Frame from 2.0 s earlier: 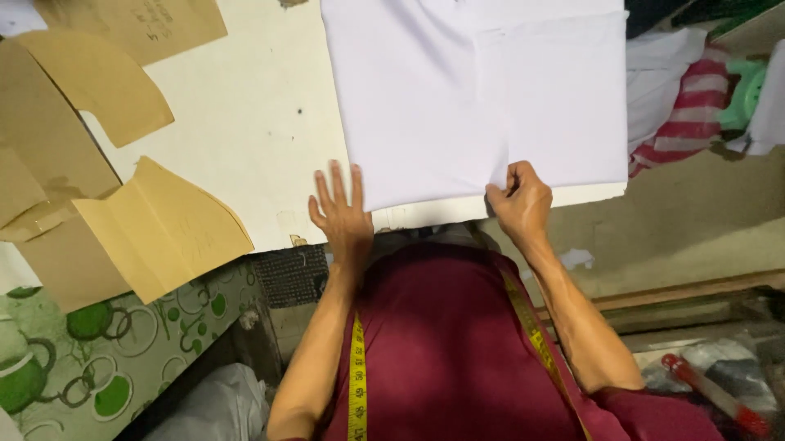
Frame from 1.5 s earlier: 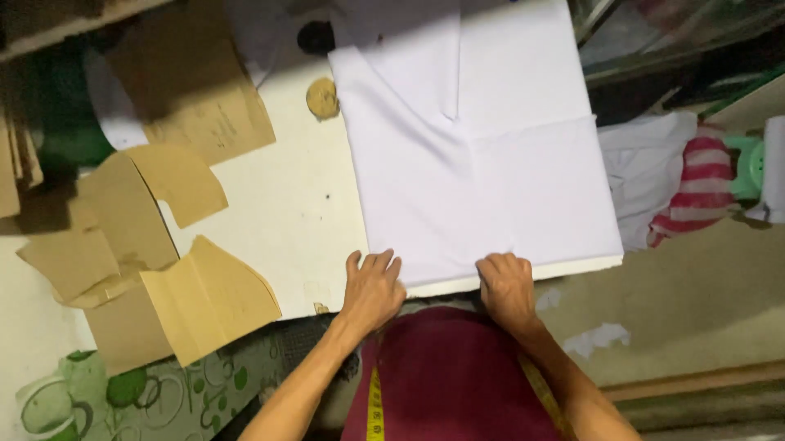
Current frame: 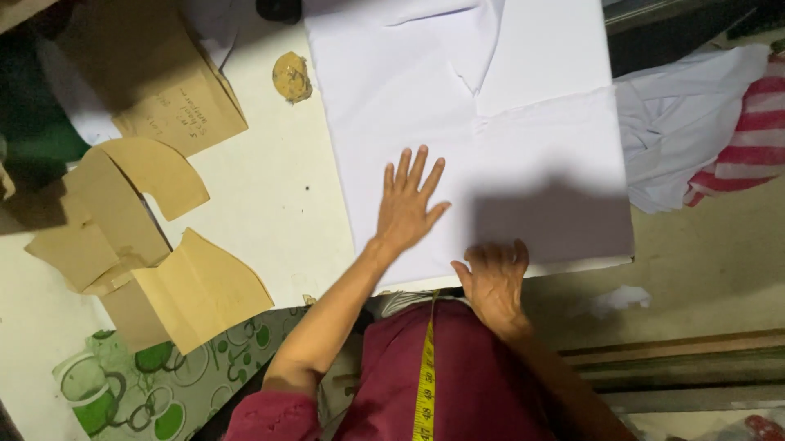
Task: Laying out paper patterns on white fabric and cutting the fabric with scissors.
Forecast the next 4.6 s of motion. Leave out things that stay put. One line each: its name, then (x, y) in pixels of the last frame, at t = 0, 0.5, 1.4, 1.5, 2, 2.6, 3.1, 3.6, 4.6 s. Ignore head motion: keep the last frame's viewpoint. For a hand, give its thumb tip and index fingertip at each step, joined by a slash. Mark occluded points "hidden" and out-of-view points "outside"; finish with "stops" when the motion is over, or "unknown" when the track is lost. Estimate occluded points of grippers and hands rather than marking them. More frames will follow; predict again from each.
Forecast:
folded white fabric: (466, 129) (467, 142) (465, 190) (464, 191) (465, 187) (466, 191) (469, 196) (471, 190) (466, 188)
left hand: (444, 199)/(437, 158) (453, 223)/(447, 182) (451, 283)/(455, 267) (448, 282)/(454, 266) (442, 277)/(448, 266) (431, 273)/(445, 265) (374, 269)/(378, 253) (448, 294)/(462, 271) (439, 274)/(449, 261)
right hand: (452, 264)/(469, 259) (453, 262)/(472, 256) (488, 275)/(490, 266) (488, 276)/(490, 266) (498, 268)/(493, 263) (494, 270)/(492, 271) (499, 277)/(490, 269) (493, 277)/(490, 268) (494, 271)/(497, 272)

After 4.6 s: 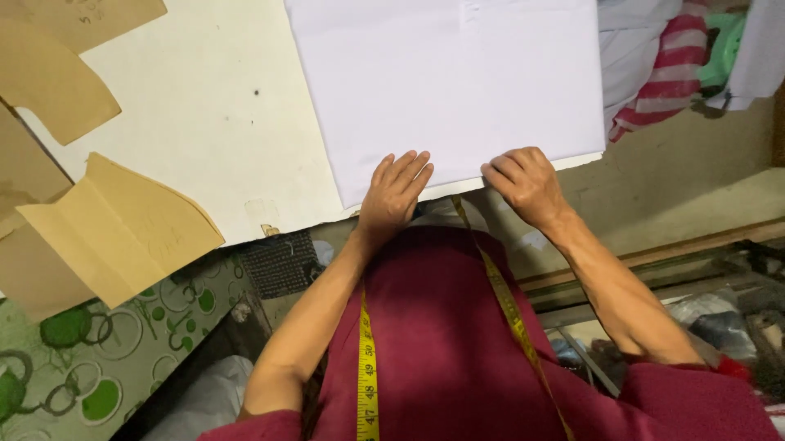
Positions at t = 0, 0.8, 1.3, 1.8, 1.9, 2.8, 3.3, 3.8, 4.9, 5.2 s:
folded white fabric: (454, 76) (451, 28) (436, 19) (440, 7) (439, 3) outside (447, 13) outside (444, 16) (442, 13)
left hand: (423, 182)/(434, 166) (444, 185)/(448, 147) (420, 178)/(421, 136) (425, 185)/(407, 130) (425, 184)/(404, 124) stops
right hand: (486, 167)/(487, 170) (473, 188)/(483, 174) (425, 157)/(425, 116) (222, 10)/outside (214, 4)/outside outside outside outside outside outside

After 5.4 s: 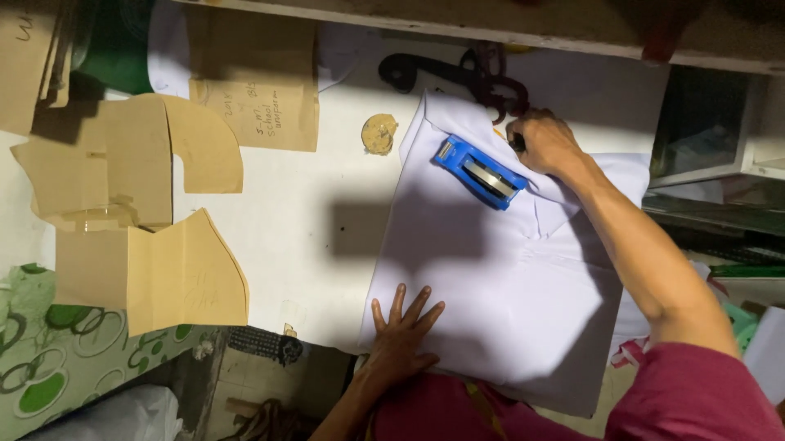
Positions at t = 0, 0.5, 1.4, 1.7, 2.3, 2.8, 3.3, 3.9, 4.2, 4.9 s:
folded white fabric: (505, 251) (497, 256) (505, 267) (500, 252) (516, 270) (535, 261) (540, 259) (570, 276) (571, 293) (529, 360)
scissors with black and yellow handles: hidden (519, 43) (508, 177) (506, 160) (554, 167) (556, 183) stops
left hand: (436, 360)/(441, 303) (435, 360)/(441, 304) (436, 359)/(443, 303) (438, 349)/(444, 292) (439, 339)/(444, 284) (438, 340)/(445, 285) (436, 349)/(441, 294) (439, 347)/(444, 294) (437, 350)/(442, 295) (440, 332)/(443, 298)
right hand: (526, 146)/(514, 144) (575, 110)/(585, 103) (497, 187)/(530, 174) (501, 172)/(532, 161) (565, 178)/(594, 159) (633, 252)/(608, 254) (651, 240)/(632, 268) (636, 271)/(654, 260) (532, 299)/(557, 269) (483, 366)/(495, 388)

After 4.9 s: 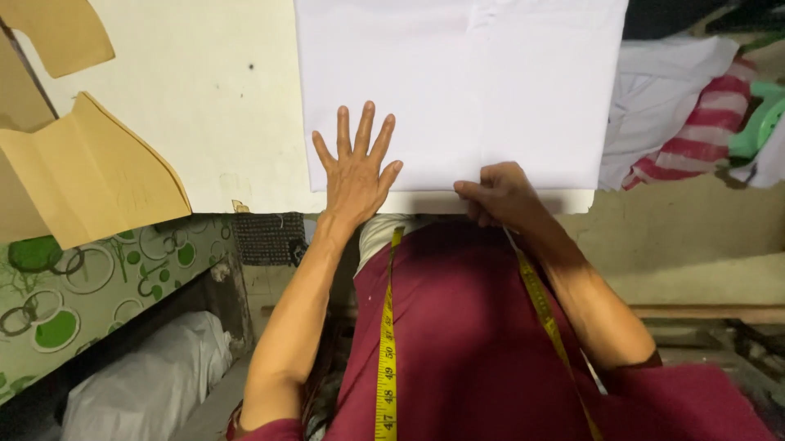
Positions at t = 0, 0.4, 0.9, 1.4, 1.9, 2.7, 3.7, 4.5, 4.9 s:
folded white fabric: (456, 80) (455, 57) (445, 50) (438, 43) (450, 77) stops
tan paper sleeve pattern: (91, 175) (91, 175) (91, 175) (91, 175) (91, 175) (91, 175) (337, 72) (389, 123) (384, 122)
left hand: (401, 160)/(394, 117) (404, 167)/(390, 117) (407, 171)/(382, 124) (380, 158)/(362, 118) (334, 163)/(316, 124) (133, 207)/(107, 247) (240, 121)/(247, 119) (327, 163)/(324, 168) (320, 163)/(319, 166)
right hand: (455, 182)/(473, 203) (462, 174)/(483, 171) (320, 90)/(308, 46) (338, 103)/(330, 56) (374, 165)/(379, 111) (372, 186)/(377, 127) (404, 137)/(412, 126) (451, 174)/(467, 159) (376, 196)/(391, 158)

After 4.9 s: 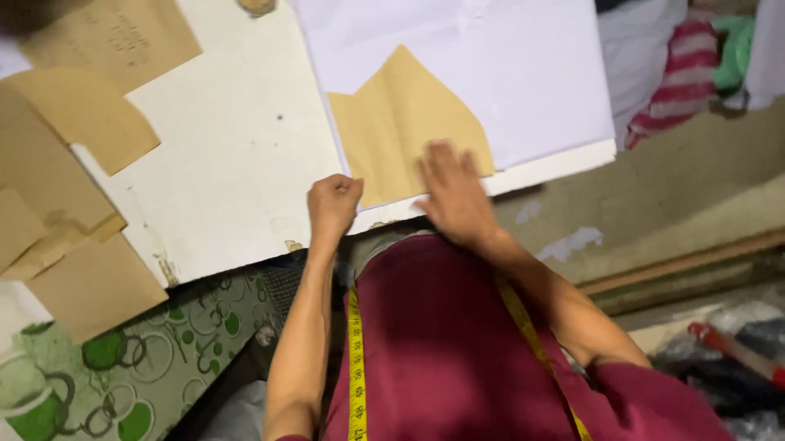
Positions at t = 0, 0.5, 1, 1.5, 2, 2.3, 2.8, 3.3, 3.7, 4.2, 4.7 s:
folded white fabric: (472, 61) (472, 61) (472, 61) (490, 49) (492, 45) (491, 57) (471, 73) stops
left hand: (358, 184)/(356, 189) (355, 185)/(357, 193) (436, 195)/(430, 169) (448, 185)/(442, 167) (446, 186)/(451, 165) (445, 187)/(449, 165) (423, 183)/(424, 164) (365, 185)/(343, 156) (364, 180)/(355, 194) (356, 188)/(352, 200) (358, 196)/(355, 206)
right hand: (419, 197)/(423, 158) (412, 211)/(413, 166) (447, 193)/(445, 164) (490, 167)/(493, 166) (488, 170)/(483, 169) (499, 168)/(505, 157) (444, 208)/(439, 162) (428, 221)/(414, 177) (419, 223)/(399, 186) stops

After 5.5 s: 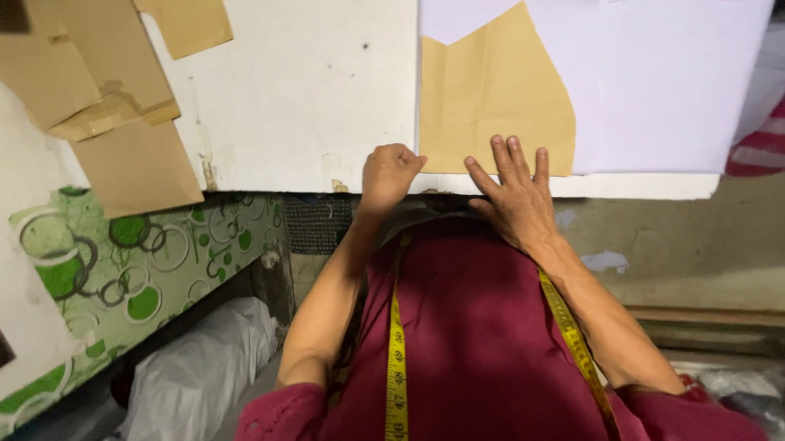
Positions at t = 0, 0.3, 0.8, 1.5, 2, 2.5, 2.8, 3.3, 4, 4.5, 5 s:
folded white fabric: (595, 67) (595, 67) (595, 67) (595, 67) (620, 30) (645, 31) (650, 25) (624, 29) (602, 31) (596, 45) (597, 46)
tan paper sleeve pattern: (494, 100) (492, 103) (492, 98) (496, 95) (507, 96) (504, 88) (506, 89) (509, 92) (510, 90) (504, 92) (495, 91)
left hand: (423, 159)/(415, 165) (421, 160)/(413, 164) (419, 161)/(413, 168) (524, 136)/(545, 112) (546, 165)/(561, 111) (542, 166)/(558, 111) stops
right hand: (472, 205)/(467, 161) (471, 203)/(466, 158) (469, 201)/(467, 157) (468, 204)/(476, 169) (579, 168)/(590, 169) (568, 168)/(567, 167) (585, 168)/(586, 165) (590, 171)/(599, 169) (574, 168)/(583, 170) (578, 165)/(591, 169) (516, 197)/(545, 155)

